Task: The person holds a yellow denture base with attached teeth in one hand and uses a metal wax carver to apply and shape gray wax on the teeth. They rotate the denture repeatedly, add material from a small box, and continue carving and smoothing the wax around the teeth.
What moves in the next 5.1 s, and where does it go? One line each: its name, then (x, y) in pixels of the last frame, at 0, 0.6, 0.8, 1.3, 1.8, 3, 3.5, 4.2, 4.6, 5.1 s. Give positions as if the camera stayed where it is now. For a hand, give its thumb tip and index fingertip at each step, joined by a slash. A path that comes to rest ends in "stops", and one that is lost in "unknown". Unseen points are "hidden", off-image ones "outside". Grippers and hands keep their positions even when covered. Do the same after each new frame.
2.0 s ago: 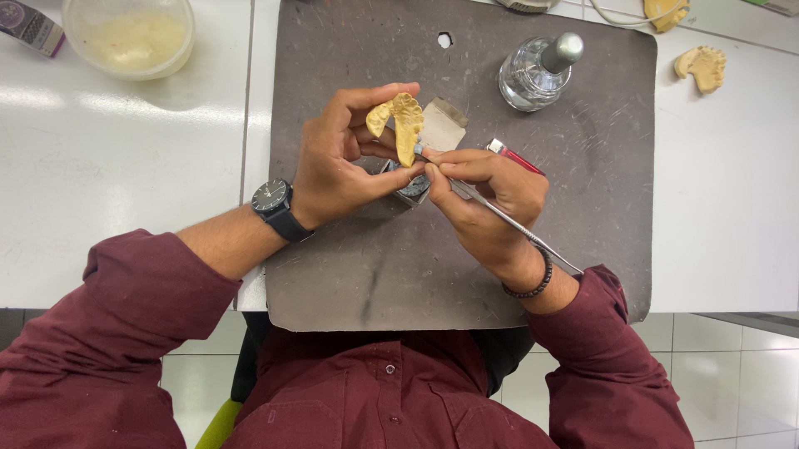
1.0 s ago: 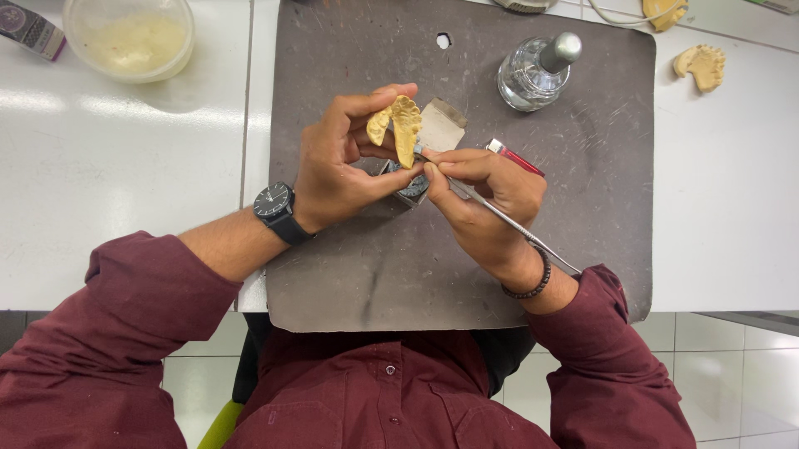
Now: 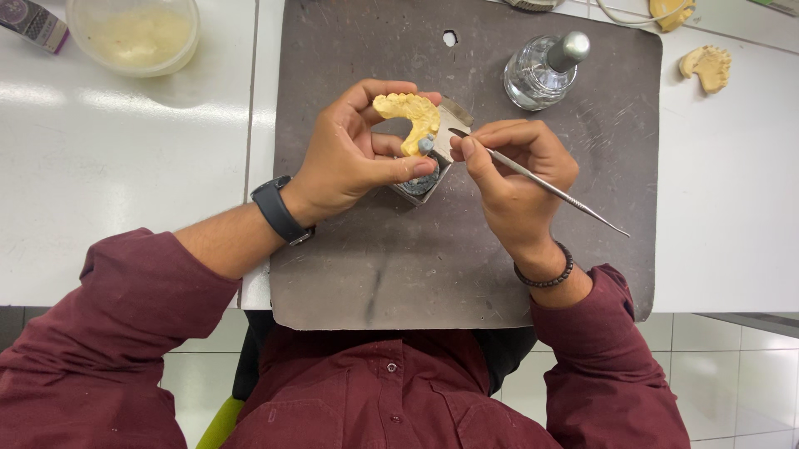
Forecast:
metal wax carver: (538, 181) (514, 210) (512, 208) (508, 214) (540, 184) (519, 177) (518, 185) (509, 207) (511, 208) (538, 193)
left hand: (416, 162)/(410, 88) (421, 163)/(402, 83) (420, 161)/(401, 81) (418, 162)/(401, 82) (418, 172)/(430, 93) (426, 167)/(403, 91) (419, 162)/(409, 81) (419, 163)/(408, 88) (421, 163)/(407, 87) (418, 159)/(408, 81)
right hand: (470, 140)/(484, 139) (442, 162)/(458, 163) (439, 164)/(454, 164) (436, 169)/(453, 171) (486, 134)/(483, 121) (453, 147)/(456, 135) (444, 155)/(457, 148) (437, 163)/(453, 165) (437, 163)/(454, 167) (464, 149)/(479, 149)

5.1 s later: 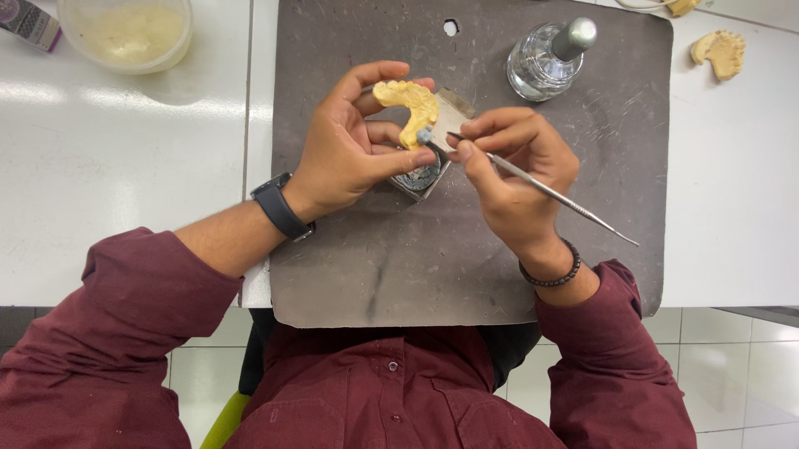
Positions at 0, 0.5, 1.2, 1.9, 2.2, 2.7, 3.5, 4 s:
metal wax carver: (542, 187) (563, 174) (522, 179) (517, 175) (506, 195) (508, 198) (505, 201) (503, 206)
right hand: (465, 143)/(481, 143) (527, 125)/(473, 109) (441, 152)/(451, 140) (445, 145)/(452, 131) (440, 151)/(453, 146) (440, 151)/(455, 155) (436, 154)/(452, 158) (439, 155)/(457, 163)

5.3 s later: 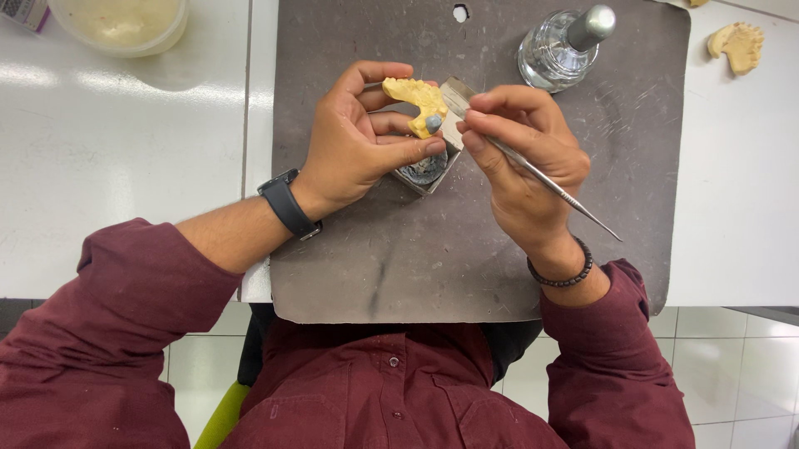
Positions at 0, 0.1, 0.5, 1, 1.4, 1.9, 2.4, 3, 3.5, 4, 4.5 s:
metal wax carver: (534, 172) (536, 176) (521, 198) (517, 206) (515, 206) (513, 208) (513, 208) (511, 211) (510, 210) (562, 183) (594, 183)
right hand: (468, 133)/(472, 115) (465, 133)/(473, 121) (450, 147)/(470, 153) (445, 149)/(467, 156) (444, 150)/(465, 158) (445, 150)/(465, 157) (446, 151)/(466, 156) (443, 152)/(466, 159) (443, 155)/(463, 160) (502, 125)/(511, 120) (598, 127)/(506, 129)

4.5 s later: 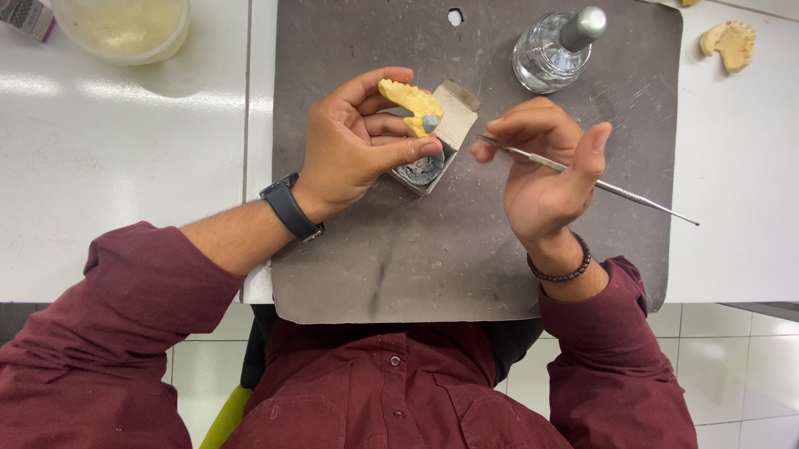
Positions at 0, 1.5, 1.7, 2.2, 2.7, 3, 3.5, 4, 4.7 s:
metal wax carver: (589, 180) (514, 202) (515, 202) (513, 203) (515, 205) (557, 186) (576, 181) (528, 168) (513, 203)
left hand: (426, 144)/(411, 70) (426, 144)/(414, 74) (425, 144)/(415, 74) (425, 142)/(413, 72) (423, 143)/(413, 71) (422, 144)/(415, 75) (413, 131)/(416, 71) (418, 137)/(410, 74) (422, 144)/(412, 74)
right hand: (592, 124)/(502, 127) (444, 148)/(465, 156) (444, 149)/(465, 157) (444, 149)/(464, 158) (445, 152)/(465, 159) (499, 130)/(496, 123) (560, 122)/(494, 128) (462, 138)/(468, 123) (441, 151)/(462, 155)

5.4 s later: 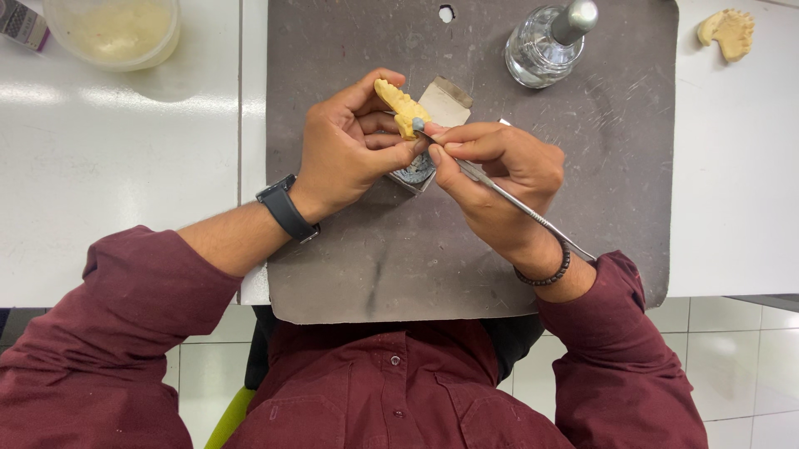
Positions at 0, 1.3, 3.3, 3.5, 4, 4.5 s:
yellow dental model with gray wax: (403, 109) (402, 120) (410, 117) (406, 118) (443, 99) (451, 94)
metal wax carver: (507, 196) (536, 173) hidden (487, 182) (486, 153) (492, 153)
left hand: (415, 142)/(404, 74) (406, 143)/(421, 98) (409, 139)/(431, 86) (408, 130)/(440, 88) (403, 108)/(409, 64) (425, 150)/(428, 79)
right hand: (435, 148)/(453, 151) (466, 129)/(482, 124) (639, 339)/outside (428, 176)/(433, 121) (463, 121)/(450, 107) (463, 117)/(453, 105)

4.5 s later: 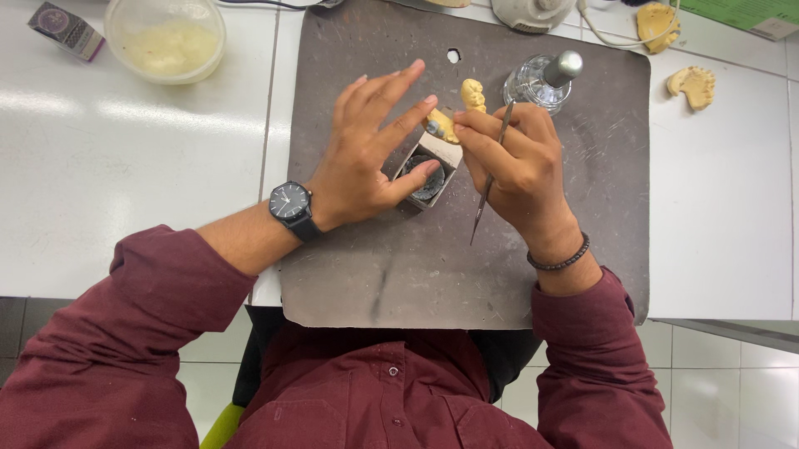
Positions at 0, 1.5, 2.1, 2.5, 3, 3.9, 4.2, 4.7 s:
yellow dental model with gray wax: (456, 117) (440, 143) (497, 327) (468, 254) (427, 142) (432, 141) (410, 131) (423, 139)
metal wax carver: (492, 172) (480, 185) (602, 357) (558, 306) (473, 190) (504, 200) (488, 205) (514, 193)
left hand: (429, 168)/(436, 103) (411, 157)/(425, 121) (401, 133)/(397, 146) (401, 138)/(407, 128) (426, 175)/(433, 95) (423, 177)/(421, 105) (430, 171)/(389, 108) (432, 184)/(421, 113)
right hand: (466, 139)/(458, 127) (449, 163)/(451, 149) (509, 322)/(523, 323) (467, 264)/(484, 252) (432, 167)/(436, 156) (449, 140)/(444, 121) (425, 171)/(427, 130) (458, 142)/(453, 122)

